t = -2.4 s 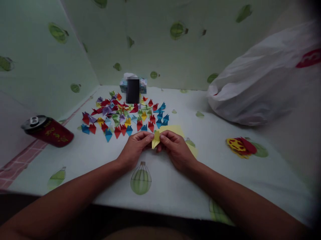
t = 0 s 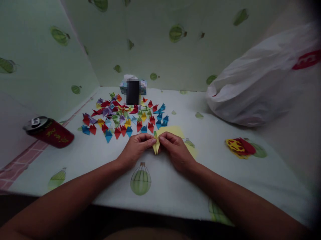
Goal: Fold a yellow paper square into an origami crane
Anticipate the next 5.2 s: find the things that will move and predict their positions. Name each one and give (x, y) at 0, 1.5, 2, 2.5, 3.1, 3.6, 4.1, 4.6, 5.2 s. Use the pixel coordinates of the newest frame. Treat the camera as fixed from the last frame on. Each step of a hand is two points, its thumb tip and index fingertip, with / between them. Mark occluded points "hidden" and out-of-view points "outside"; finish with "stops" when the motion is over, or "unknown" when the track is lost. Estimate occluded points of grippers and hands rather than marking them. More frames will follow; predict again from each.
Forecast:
folded yellow origami paper: (156, 145) (157, 150) (157, 152) (158, 146) (158, 142) (155, 139) (157, 140) (156, 140) (157, 146)
left hand: (159, 140)/(155, 142) (161, 144)/(158, 149) (161, 145)/(158, 149) (161, 147)/(156, 142) (160, 144)/(157, 135) (159, 143)/(154, 138) (160, 144)/(155, 137) (159, 142)/(156, 135) (161, 142)/(159, 147)
right hand: (158, 138)/(160, 144) (158, 137)/(161, 144) (156, 138)/(162, 146) (158, 137)/(163, 143) (160, 135)/(162, 135) (157, 141)/(159, 142) (158, 141)/(164, 141) (157, 140)/(162, 143) (157, 138)/(161, 143)

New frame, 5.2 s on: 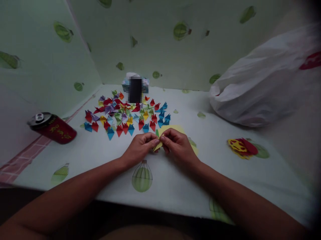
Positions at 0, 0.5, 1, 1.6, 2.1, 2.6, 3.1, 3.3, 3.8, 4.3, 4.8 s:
folded yellow origami paper: (159, 144) (159, 143) (159, 143) (159, 145) (159, 148) (158, 151) (160, 143) (161, 140) (160, 137) (158, 136) (156, 137)
left hand: (163, 140)/(161, 145) (161, 141)/(158, 137) (162, 141)/(158, 140) (160, 141)/(159, 146) (164, 145)/(159, 148) (164, 145)/(161, 150) (165, 144)/(160, 149) (162, 142)/(157, 148) (157, 135)/(153, 142) (158, 134)/(155, 141) (152, 129)/(152, 136)
right hand: (159, 136)/(163, 141) (162, 134)/(165, 142) (162, 134)/(164, 143) (163, 133)/(165, 145) (160, 137)/(165, 146) (158, 139)/(165, 146) (161, 136)/(168, 147) (162, 134)/(167, 144) (163, 132)/(169, 140) (158, 137)/(163, 144) (158, 138)/(162, 144)

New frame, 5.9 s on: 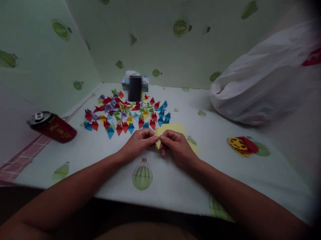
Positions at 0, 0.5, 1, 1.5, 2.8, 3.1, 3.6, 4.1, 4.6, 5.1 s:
left hand: (160, 137)/(154, 142) (157, 133)/(155, 134) (158, 135)/(155, 133) (158, 136)/(159, 132) (155, 136)/(157, 136) (160, 138)/(155, 135) (158, 137)/(153, 131) (157, 136)/(154, 131) (158, 137)/(156, 135) (161, 139)/(157, 139)

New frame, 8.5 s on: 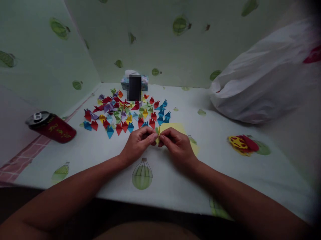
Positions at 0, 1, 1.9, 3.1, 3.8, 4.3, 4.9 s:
left hand: (159, 135)/(156, 138) (160, 136)/(156, 138) (159, 136)/(154, 132) (157, 138)/(155, 139) (160, 138)/(159, 138) (160, 139)/(157, 144) (159, 133)/(156, 140)

